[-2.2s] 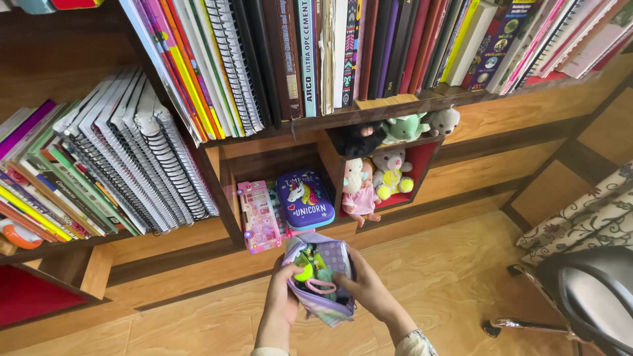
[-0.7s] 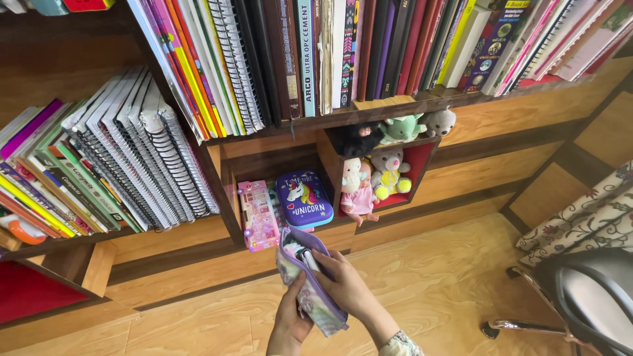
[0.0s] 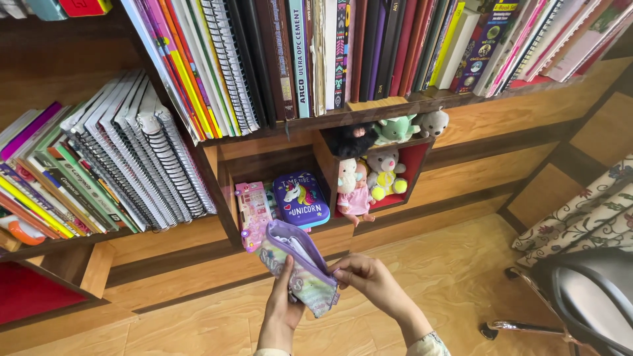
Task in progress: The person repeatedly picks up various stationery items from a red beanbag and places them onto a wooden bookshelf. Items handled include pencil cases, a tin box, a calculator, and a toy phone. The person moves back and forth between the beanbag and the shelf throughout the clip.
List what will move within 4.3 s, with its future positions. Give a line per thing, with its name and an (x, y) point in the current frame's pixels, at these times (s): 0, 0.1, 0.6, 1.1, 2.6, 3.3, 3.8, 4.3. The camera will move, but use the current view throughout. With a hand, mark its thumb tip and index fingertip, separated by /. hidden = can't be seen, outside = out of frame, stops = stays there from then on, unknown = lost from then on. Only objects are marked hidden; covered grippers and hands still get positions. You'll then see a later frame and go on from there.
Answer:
pastel purple zip pouch: (299, 270) (300, 272) (304, 278) (319, 282) (334, 269) (321, 269) (325, 260) (316, 243)
left hand: (289, 258)/(299, 252) (293, 267)/(302, 262) (297, 260)/(309, 256) (290, 269)/(291, 269) (303, 270)/(310, 264) (263, 266)/(266, 257) (288, 257)/(271, 265) (325, 244)/(319, 235)
right hand: (334, 274)/(327, 273) (331, 277)/(330, 279) (319, 281)/(321, 285) (328, 267)/(330, 270) (329, 263)/(322, 265) (376, 242)/(374, 241) (354, 250)/(358, 246) (357, 281)/(340, 279)

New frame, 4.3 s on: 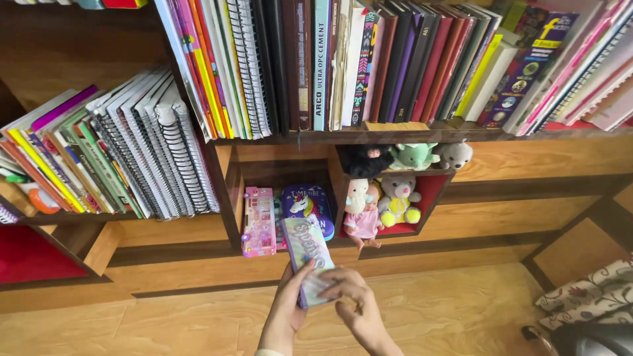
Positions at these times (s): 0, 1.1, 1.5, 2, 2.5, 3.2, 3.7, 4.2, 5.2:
pastel purple zip pouch: (309, 259) (252, 214) (251, 210) (252, 213) (252, 213) (252, 213) (252, 213) (252, 213) hidden
left hand: (315, 261)/(311, 251) (241, 239)/(238, 231) (240, 252)/(234, 248) (246, 261)/(240, 256) (249, 259)/(248, 258) (303, 261)/(308, 240) (336, 267)/(340, 248) outside/(413, 343) unknown
right hand: (339, 307)/(321, 302) (249, 212)/(260, 214) (260, 223)/(255, 221) (253, 244)/(259, 238) (266, 244)/(267, 237) (396, 276)/(390, 266) outside/(485, 347) outside unknown

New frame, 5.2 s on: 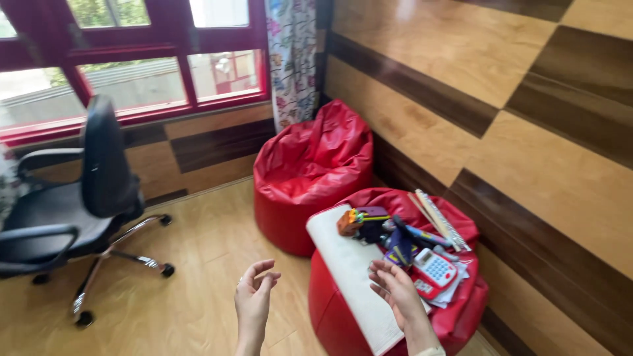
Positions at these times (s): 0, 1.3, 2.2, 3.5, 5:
navy pencil pouch with yellow zipper: (400, 243) (400, 221) (409, 184) (277, 291) outside
left hand: (270, 277)/(275, 265) (341, 200)/(345, 198) (398, 185)/(381, 173) (242, 293)/(205, 295) outside
right hand: (379, 272)/(375, 263) (387, 238)/(402, 233) (427, 189)/(428, 193) (263, 283)/(254, 271) outside

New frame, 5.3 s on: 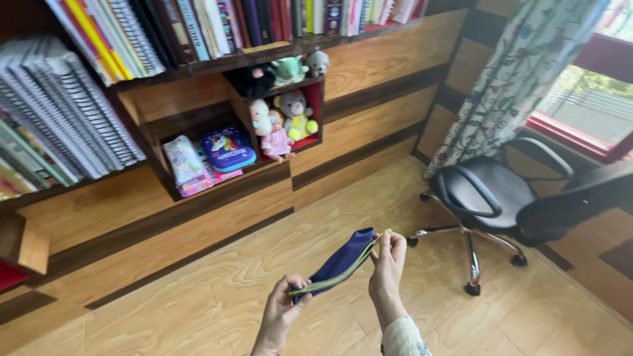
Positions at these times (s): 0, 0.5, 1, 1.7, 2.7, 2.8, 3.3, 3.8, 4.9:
navy pencil pouch with yellow zipper: (337, 265) (268, 248) (208, 227) (210, 183) (187, 159) (185, 159) (176, 162) (180, 168) (159, 156)
left hand: (310, 295)/(301, 290) (275, 255)/(261, 228) (210, 218)/(204, 208) (202, 198)/(200, 185) (182, 179)/(181, 173) (181, 176)/(179, 168) (172, 154)/(168, 157) (183, 172)/(178, 169) (164, 168)/(166, 159)
right hand: (388, 233)/(385, 238) (276, 210)/(275, 217) (205, 193)/(206, 194) (218, 172)/(218, 174) (202, 151)/(199, 143) (200, 150)/(199, 144) (202, 160)/(188, 160) (200, 160)/(204, 161) (178, 143)/(170, 133)

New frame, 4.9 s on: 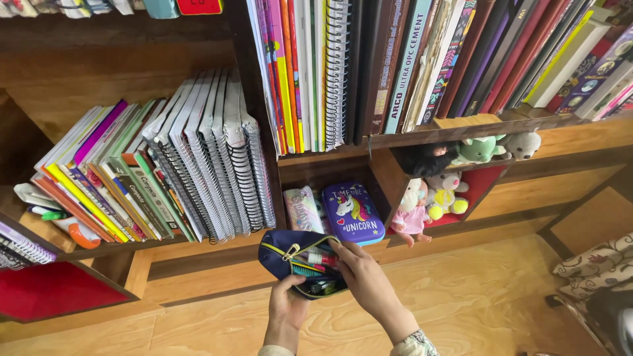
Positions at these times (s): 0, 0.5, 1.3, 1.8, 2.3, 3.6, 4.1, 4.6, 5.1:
navy pencil pouch with yellow zipper: (305, 263) (294, 268) (314, 271) (338, 248) (321, 262) (326, 263) (327, 269) (331, 262) (332, 264)
left hand: (305, 277)/(305, 256) (274, 265)/(290, 253) (289, 268)/(280, 254) (303, 266)/(299, 255) (315, 262)/(308, 257) (319, 262)/(316, 259) (317, 272)/(322, 265) (317, 265)/(318, 263) (324, 268)/(329, 267)
right hand: (339, 262)/(329, 241) (340, 280)/(319, 272) (352, 257)/(351, 259) (302, 262)/(307, 250) (317, 252)/(319, 250) (330, 250)/(327, 249) (329, 254)/(327, 248) (336, 253)/(336, 249) (336, 256)/(337, 266)

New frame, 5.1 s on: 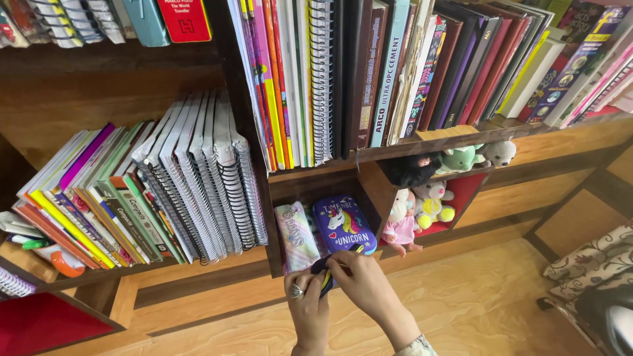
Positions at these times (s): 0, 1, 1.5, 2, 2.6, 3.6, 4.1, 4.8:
navy pencil pouch with yellow zipper: (328, 271) (332, 264) (332, 268) (326, 265) (333, 271) (341, 267) (352, 266) (367, 270)
left hand: (321, 276)/(326, 275) (313, 271)/(311, 270) (318, 272)/(319, 268) (316, 268)/(316, 272) (323, 276)/(327, 274) (320, 276)/(318, 275) (339, 273)/(333, 260) (355, 270)/(362, 257)
right hand: (332, 263)/(334, 273) (323, 269)/(327, 255) (335, 253)/(346, 267) (316, 263)/(317, 266) (330, 250)/(321, 247) (358, 240)/(357, 244) (373, 237)/(373, 241) (399, 227)/(410, 245)

